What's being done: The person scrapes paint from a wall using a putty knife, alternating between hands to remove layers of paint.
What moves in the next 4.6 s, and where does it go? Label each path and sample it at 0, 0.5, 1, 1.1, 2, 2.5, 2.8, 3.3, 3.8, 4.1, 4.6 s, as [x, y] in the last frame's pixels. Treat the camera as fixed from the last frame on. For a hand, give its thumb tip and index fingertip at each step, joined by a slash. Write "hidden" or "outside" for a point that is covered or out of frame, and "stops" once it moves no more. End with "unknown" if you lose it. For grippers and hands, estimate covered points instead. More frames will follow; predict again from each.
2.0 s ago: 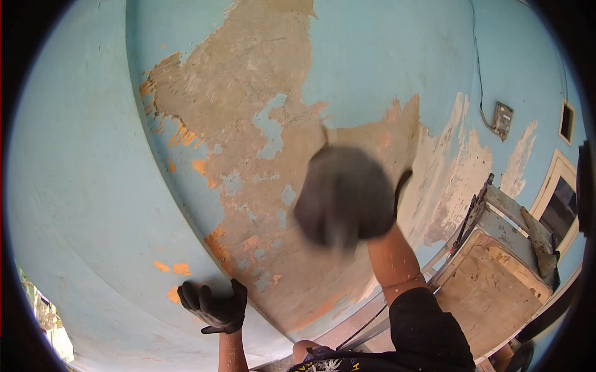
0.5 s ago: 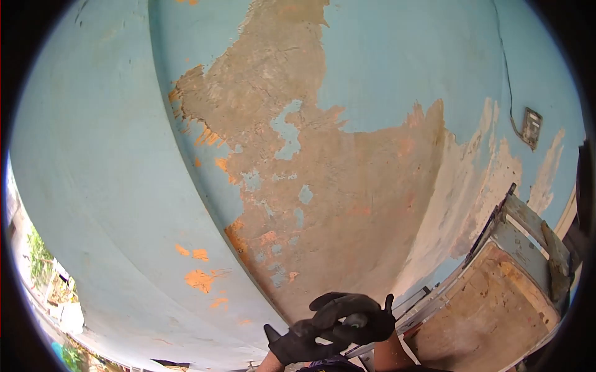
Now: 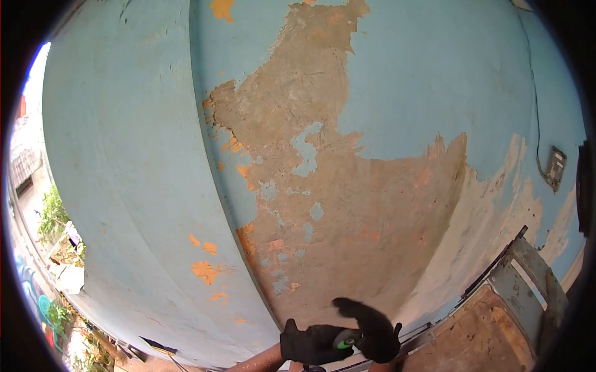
putty knife with green and black handle: [343, 339] [302, 246] [324, 205] [305, 138] [325, 123] [275, 74] [283, 85] [301, 110] [297, 109] [313, 123] [310, 130]
left hand: [342, 352]/[352, 338] [338, 252]/[327, 250] [377, 232]/[362, 210] [351, 165]/[345, 141] [370, 126]/[361, 106] [320, 89]/[311, 79] [343, 73]/[338, 67] [306, 71]/[308, 77] [305, 65]/[309, 87] [317, 77]/[326, 94] [315, 96]/[325, 109]
right hand: [342, 334]/[341, 310] [400, 300]/[402, 293] [391, 300]/[391, 296] [388, 301]/[390, 297] [388, 298]/[393, 293] [402, 299]/[397, 294] [394, 301]/[394, 296] [400, 299]/[390, 297] [394, 296]/[383, 296] [398, 299]/[387, 293] [396, 302]/[385, 295]

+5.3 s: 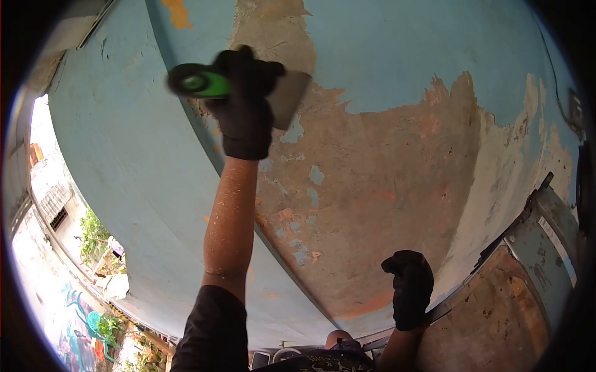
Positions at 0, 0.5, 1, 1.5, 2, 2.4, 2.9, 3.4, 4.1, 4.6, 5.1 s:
putty knife with green and black handle: [244, 90] [272, 108] [234, 107] [279, 117] [295, 125] [298, 130] [307, 129] [298, 116] [289, 122] [280, 126] [297, 126]
left hand: [261, 60]/[262, 58] [276, 72]/[285, 77] [221, 73]/[239, 79] [287, 81]/[293, 91] [304, 91]/[305, 103] [309, 96]/[309, 104] [317, 102]/[317, 110] [301, 82]/[305, 92] [288, 85]/[298, 101] [296, 81]/[301, 89] [294, 91]/[303, 102]

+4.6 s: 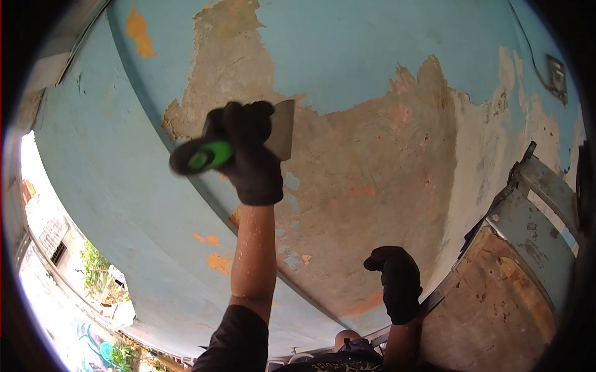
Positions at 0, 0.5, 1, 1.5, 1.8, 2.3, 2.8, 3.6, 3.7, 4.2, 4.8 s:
putty knife with green and black handle: [238, 142] [258, 138] [242, 140] [238, 138] [233, 134] [269, 134] [246, 118] [250, 144] [240, 142] [278, 123] [259, 119]
left hand: [247, 98]/[254, 103] [250, 106]/[261, 115] [236, 105]/[248, 114] [230, 102]/[243, 108] [241, 95]/[251, 99] [261, 107]/[270, 107] [249, 80]/[261, 91] [259, 101]/[262, 108] [234, 106]/[241, 108] [281, 95]/[282, 93] [256, 87]/[268, 96]

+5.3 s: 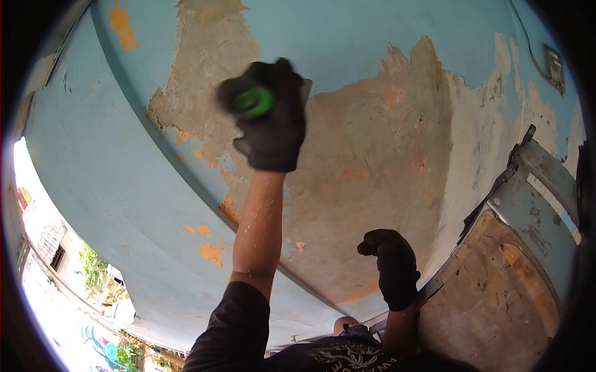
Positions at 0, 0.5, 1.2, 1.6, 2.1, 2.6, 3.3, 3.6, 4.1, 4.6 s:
putty knife with green and black handle: [266, 100] [245, 99] [336, 248] [328, 273] [241, 198] [245, 171] [313, 161] [336, 162] [274, 153] [311, 124]
left hand: [287, 67]/[284, 73] [247, 60]/[255, 68] [354, 239]/[344, 227] [332, 278]/[324, 262] [221, 247]/[228, 262] [212, 244]/[226, 265] stops
right hand: [385, 243]/[370, 237] [381, 242]/[367, 238] [354, 270]/[367, 228] [319, 272]/[317, 246] [236, 202]/[245, 189] [229, 188]/[236, 179] [318, 188]/[312, 166] [316, 139]/[318, 133] [263, 178]/[264, 160] [305, 143]/[302, 129]

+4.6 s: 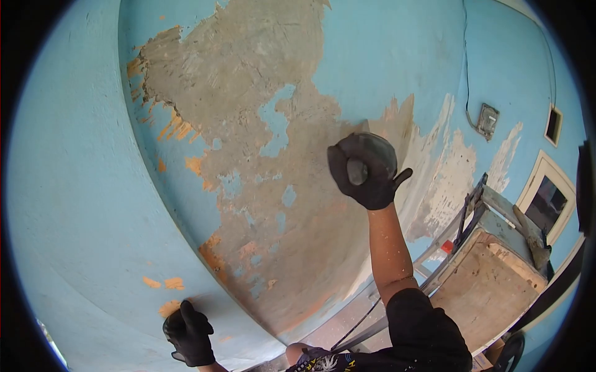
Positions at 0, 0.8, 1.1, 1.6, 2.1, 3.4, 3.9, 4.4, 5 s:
putty knife with green and black handle: [358, 156] [349, 177] [355, 160] [359, 159] [367, 204] [380, 197] [392, 187] [377, 149] [371, 151]
right hand: [350, 175]/[340, 159] [332, 221]/[331, 196] [336, 193]/[337, 175] [348, 184]/[340, 159] [353, 202]/[347, 173] [368, 219]/[354, 194] [371, 203]/[364, 165] [349, 214]/[342, 197] [391, 161]/[374, 160]

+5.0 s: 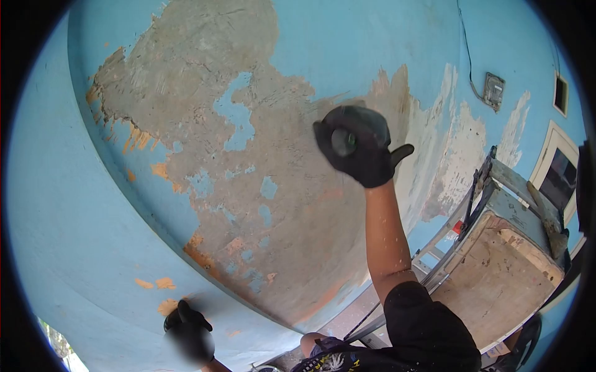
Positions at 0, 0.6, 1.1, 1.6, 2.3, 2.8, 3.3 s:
putty knife with green and black handle: [344, 130] [358, 140] [353, 121] [369, 166] [374, 164] [374, 144] [343, 137]
right hand: [369, 140]/[348, 141] [409, 159]/[337, 131] [356, 147]/[339, 128] [381, 152]/[340, 140] [425, 154]/[369, 166] [362, 160]/[355, 151] [344, 157]/[345, 145]

